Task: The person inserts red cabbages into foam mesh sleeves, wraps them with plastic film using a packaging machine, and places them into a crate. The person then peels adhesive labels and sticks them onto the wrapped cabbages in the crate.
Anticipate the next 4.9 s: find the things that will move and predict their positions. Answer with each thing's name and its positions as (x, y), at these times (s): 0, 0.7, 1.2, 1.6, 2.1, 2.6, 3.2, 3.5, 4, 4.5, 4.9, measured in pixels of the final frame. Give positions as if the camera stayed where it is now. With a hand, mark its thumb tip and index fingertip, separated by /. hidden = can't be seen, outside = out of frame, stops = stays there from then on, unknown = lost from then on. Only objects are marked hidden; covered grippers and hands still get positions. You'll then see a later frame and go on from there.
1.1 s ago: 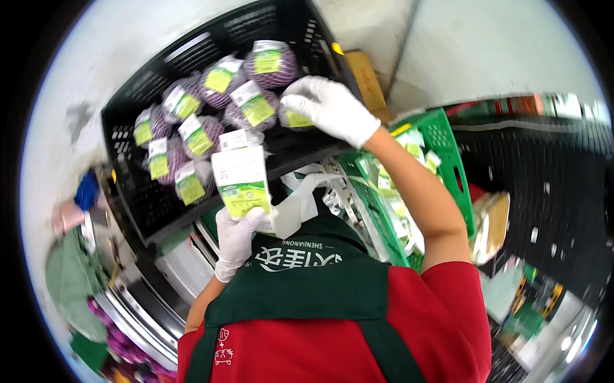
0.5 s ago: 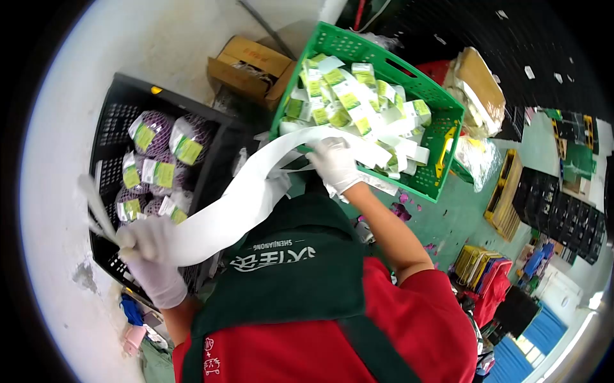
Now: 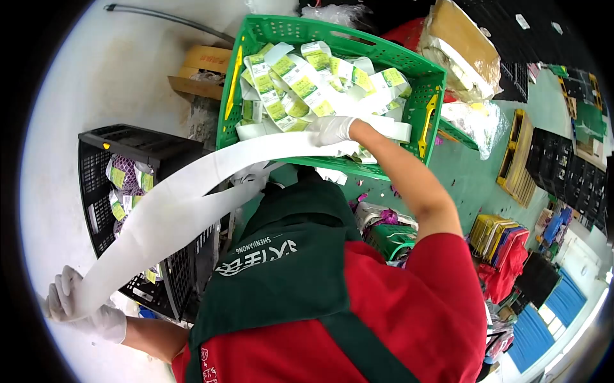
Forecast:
long white strip of green-yellow labels: (168, 206) (163, 140) (240, 157) (250, 126) (251, 116) (318, 52) (301, 32) stops
single green-yellow label: hidden hidden hidden hidden hidden hidden hidden hidden hidden (265, 33) (236, 107)
left hand: (54, 299)/(69, 314) (67, 289)/(81, 300) (245, 179)/(238, 160) (226, 117)/(229, 103) (238, 101)/(240, 105) (317, 20)/(316, 29) (267, 104)/(267, 101) (257, 120)/(261, 118) (262, 119)/(269, 118) (257, 111)/(264, 110) (204, 105)/(232, 100)
right hand: (310, 139)/(305, 131) (279, 70)/(286, 62) (245, 146)/(246, 147) (246, 119)/(253, 130) (300, 87)/(297, 94) (347, 110)/(341, 112) (274, 50)/(277, 53) (291, 48)/(294, 51) (292, 45)/(298, 49) (272, 34)/(278, 36) (258, 118)/(249, 109)

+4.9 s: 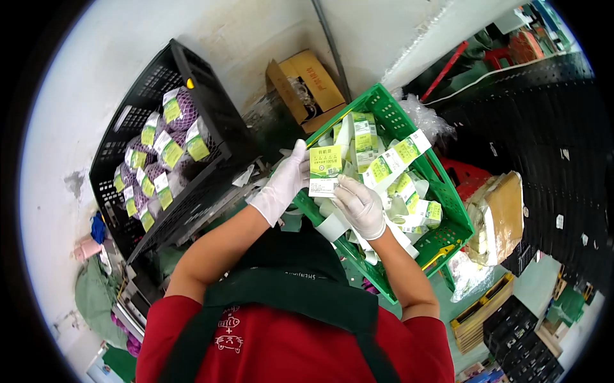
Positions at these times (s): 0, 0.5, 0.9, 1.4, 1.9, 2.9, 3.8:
single green-yellow label: (325, 170) (312, 173) (314, 151) hidden hidden hidden hidden
black plastic crate: (168, 151) (168, 151) (168, 151) (168, 151) (168, 151) (162, 164) (156, 161)
wrapped red cabbage with label: (201, 142) (201, 142) (201, 142) (201, 142) (186, 150) (160, 153) (155, 160)
wrapped red cabbage with label: (168, 188) (168, 188) (168, 188) (161, 194) (164, 193) (139, 197) (143, 202)
left hand: (301, 142)/(322, 154) (301, 163)/(303, 165) (289, 180)/(286, 171) (153, 201)/(146, 188) (161, 207)/(153, 182) (131, 198)/(122, 178) (105, 214)/(101, 209)
right hand: (336, 195)/(339, 189) (312, 159)/(317, 163) (307, 142)/(318, 144) (208, 143)/(203, 133) (178, 157)/(170, 134) (141, 96)/(140, 86) (181, 87)/(188, 87)

